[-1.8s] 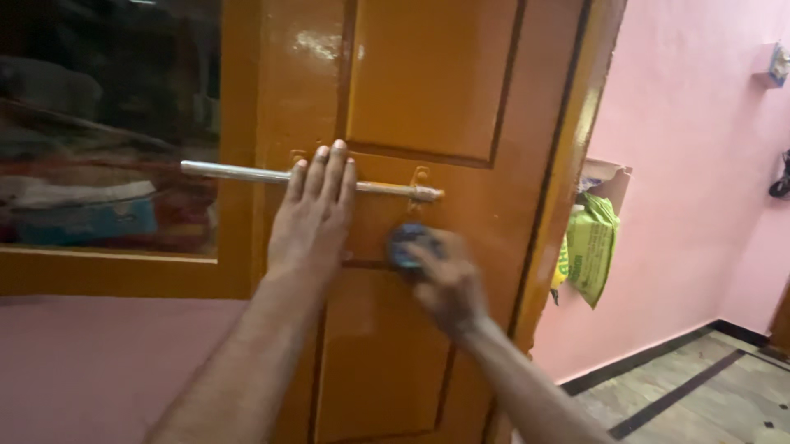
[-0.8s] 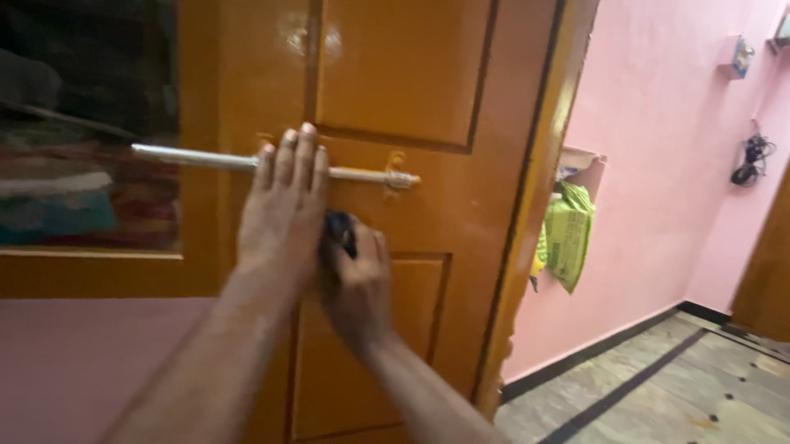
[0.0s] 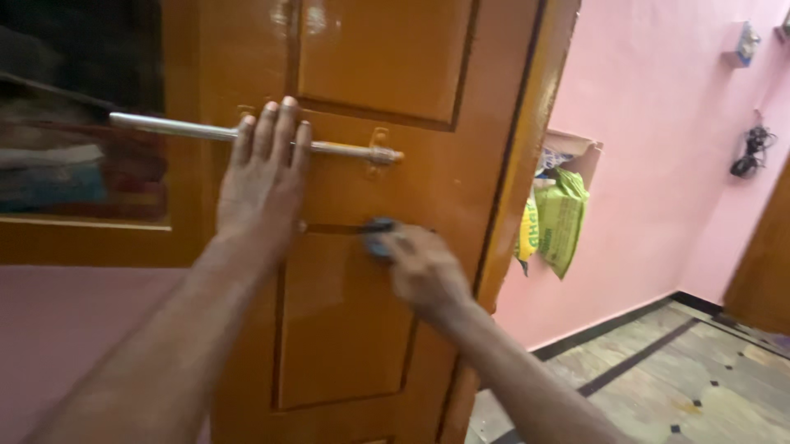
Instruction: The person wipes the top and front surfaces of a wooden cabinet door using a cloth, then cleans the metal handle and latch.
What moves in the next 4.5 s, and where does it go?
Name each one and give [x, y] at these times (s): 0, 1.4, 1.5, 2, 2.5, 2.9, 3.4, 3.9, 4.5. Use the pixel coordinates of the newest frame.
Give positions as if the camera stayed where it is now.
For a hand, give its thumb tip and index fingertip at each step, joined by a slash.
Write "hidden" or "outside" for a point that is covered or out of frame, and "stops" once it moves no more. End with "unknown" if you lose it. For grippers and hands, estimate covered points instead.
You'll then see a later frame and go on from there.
blue patterned cloth: [381, 239] [399, 258] [413, 246] [397, 257] [376, 259] [339, 254] [353, 245] [431, 253] [394, 313]
left hand: [297, 218]/[304, 123] [311, 318]/[310, 255] [310, 316]/[308, 257] [307, 304]/[309, 258] [306, 295]/[315, 264] [306, 287]/[312, 253] [311, 305]/[315, 250] [318, 302]/[315, 245] [314, 398]/[355, 319]
right hand: [401, 265]/[387, 237] [394, 266]/[388, 246] [404, 255]/[403, 236] [400, 264]/[388, 244] [389, 271]/[377, 253] [351, 255]/[345, 241] [355, 255]/[351, 242] [433, 264]/[422, 245] [410, 319]/[407, 293]

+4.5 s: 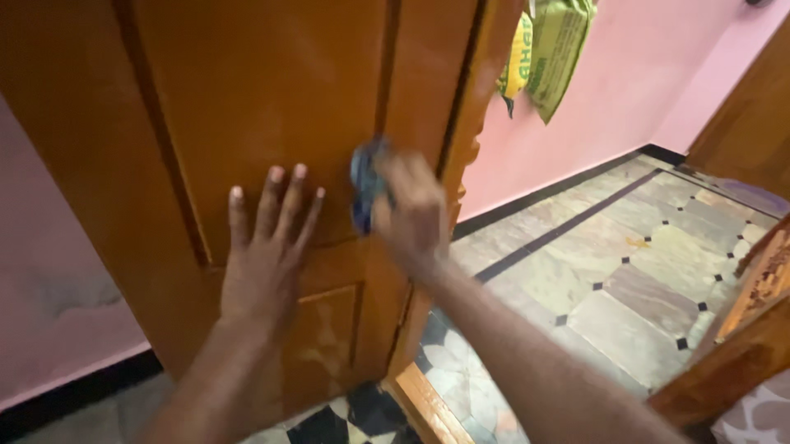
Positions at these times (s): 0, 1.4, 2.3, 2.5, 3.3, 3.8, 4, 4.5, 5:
blue patterned cloth: [369, 183] [312, 198] outside outside hidden hidden hidden hidden hidden
left hand: [290, 274]/[325, 191] [130, 117]/[17, 79] unknown
right hand: [389, 188]/[384, 158] [323, 217]/[314, 191] outside outside unknown

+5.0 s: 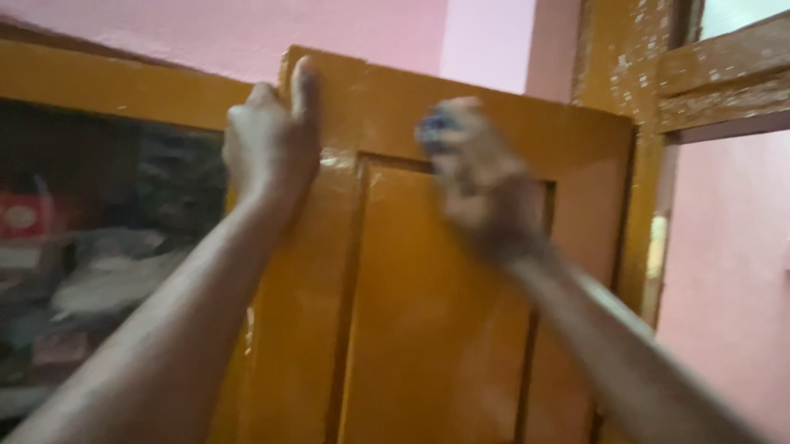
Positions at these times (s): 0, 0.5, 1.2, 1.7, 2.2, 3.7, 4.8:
blue patterned cloth: [437, 132] [336, 187] [344, 268] [338, 301] [323, 279] [306, 292] [298, 265]
left hand: [313, 65]/[283, 111] [287, 131]/[285, 169] [287, 185]/[288, 220] [282, 189]/[283, 224] [277, 196]/[276, 233] [273, 199]/[282, 242] [301, 245]/[287, 190]
right hand: [448, 147]/[443, 129] [320, 221]/[318, 172] [338, 273]/[338, 247] [338, 297]/[335, 270] [325, 283]/[325, 257] [315, 281]/[310, 255] [359, 171]/[379, 120]

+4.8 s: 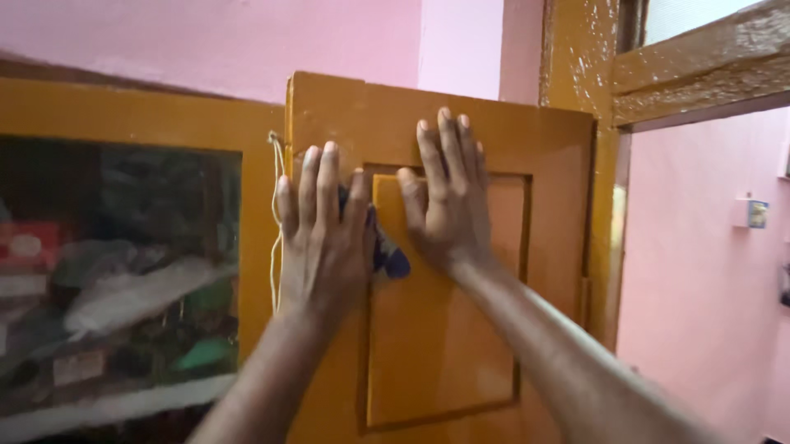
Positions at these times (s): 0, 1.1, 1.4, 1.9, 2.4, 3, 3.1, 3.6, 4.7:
blue patterned cloth: [367, 237] [379, 118] [390, 247] [386, 191] [375, 104] [365, 118] [375, 160] [368, 97] [358, 142]
left hand: [366, 222]/[356, 179] [341, 102]/[350, 29] [369, 230]/[364, 172] [364, 188]/[347, 140] [350, 88]/[332, 28] [338, 111]/[325, 49] [360, 168]/[328, 117] [349, 79]/[325, 14] [329, 122]/[316, 61]
right hand: [413, 163]/[425, 120] [428, 128]/[437, 94] [438, 126]/[447, 89] [438, 124]/[448, 90] [435, 127]/[445, 97] [429, 132]/[439, 101] [434, 131]/[443, 100] [432, 127]/[441, 98] [429, 133]/[441, 102]

